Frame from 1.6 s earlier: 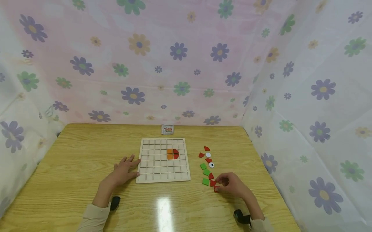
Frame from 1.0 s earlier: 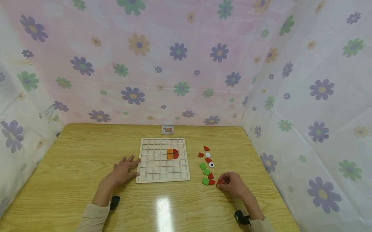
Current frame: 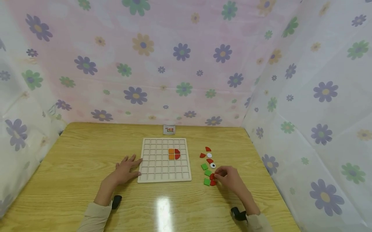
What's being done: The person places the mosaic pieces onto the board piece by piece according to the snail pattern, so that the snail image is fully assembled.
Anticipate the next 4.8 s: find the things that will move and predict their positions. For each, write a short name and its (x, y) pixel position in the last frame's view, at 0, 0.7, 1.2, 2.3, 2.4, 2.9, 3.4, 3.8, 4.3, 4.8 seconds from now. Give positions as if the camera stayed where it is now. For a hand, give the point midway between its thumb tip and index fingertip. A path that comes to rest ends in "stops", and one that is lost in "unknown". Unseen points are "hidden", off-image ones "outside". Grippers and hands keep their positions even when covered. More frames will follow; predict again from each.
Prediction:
red quarter-circle tile: (213, 176) (182, 158) (171, 152) (165, 152) stops
right hand: (218, 176) (185, 158) (173, 151) (168, 150) (168, 151) (173, 145) (206, 153) (213, 163) (213, 164) (209, 160)

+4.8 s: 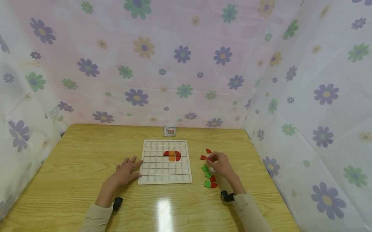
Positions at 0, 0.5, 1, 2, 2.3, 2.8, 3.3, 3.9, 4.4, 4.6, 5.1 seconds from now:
red quarter-circle tile: (209, 158) (191, 167) (184, 166) (170, 159) (166, 158) stops
right hand: (210, 162) (192, 169) (186, 167) (173, 159) (170, 158) stops

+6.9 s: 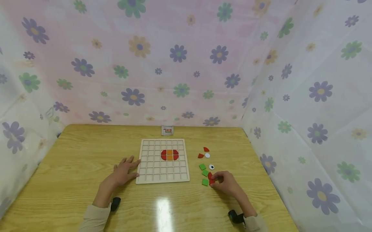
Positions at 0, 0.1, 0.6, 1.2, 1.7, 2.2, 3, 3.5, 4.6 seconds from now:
red quarter-circle tile: (212, 182) (212, 182) (212, 182) (214, 182) (210, 179) (210, 179) (200, 171) (185, 164) (177, 162)
right hand: (215, 184) (215, 184) (214, 184) (216, 184) (215, 183) (212, 182) (201, 174) (187, 167) (178, 166)

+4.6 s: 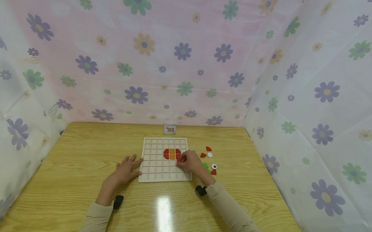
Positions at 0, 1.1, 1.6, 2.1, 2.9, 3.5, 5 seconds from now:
green square tile: (205, 181) (205, 181) (205, 181) (205, 181) (205, 181) (205, 181) (193, 173)
right hand: (180, 165) (181, 164) (181, 163) (185, 159) (208, 182) (209, 184) (196, 176)

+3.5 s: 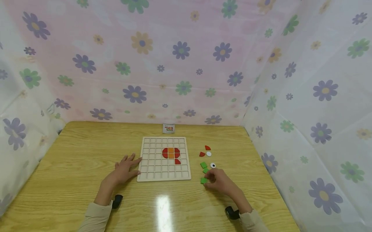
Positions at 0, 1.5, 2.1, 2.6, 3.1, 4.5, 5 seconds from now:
green square tile: (204, 180) (192, 173) (184, 167) (180, 162) (173, 161) stops
right hand: (208, 183) (195, 176) (188, 170) (183, 163) (176, 163) (178, 158) (202, 164)

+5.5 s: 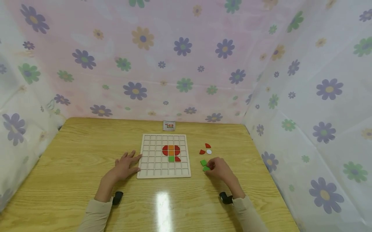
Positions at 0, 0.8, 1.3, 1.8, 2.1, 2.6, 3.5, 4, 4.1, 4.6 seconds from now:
green square tile: (206, 168) (188, 164) (172, 159) (165, 159) stops
right hand: (210, 172) (191, 166) (175, 162) (167, 161) (167, 161) (167, 160) (212, 166) (216, 173) (215, 174) (210, 173)

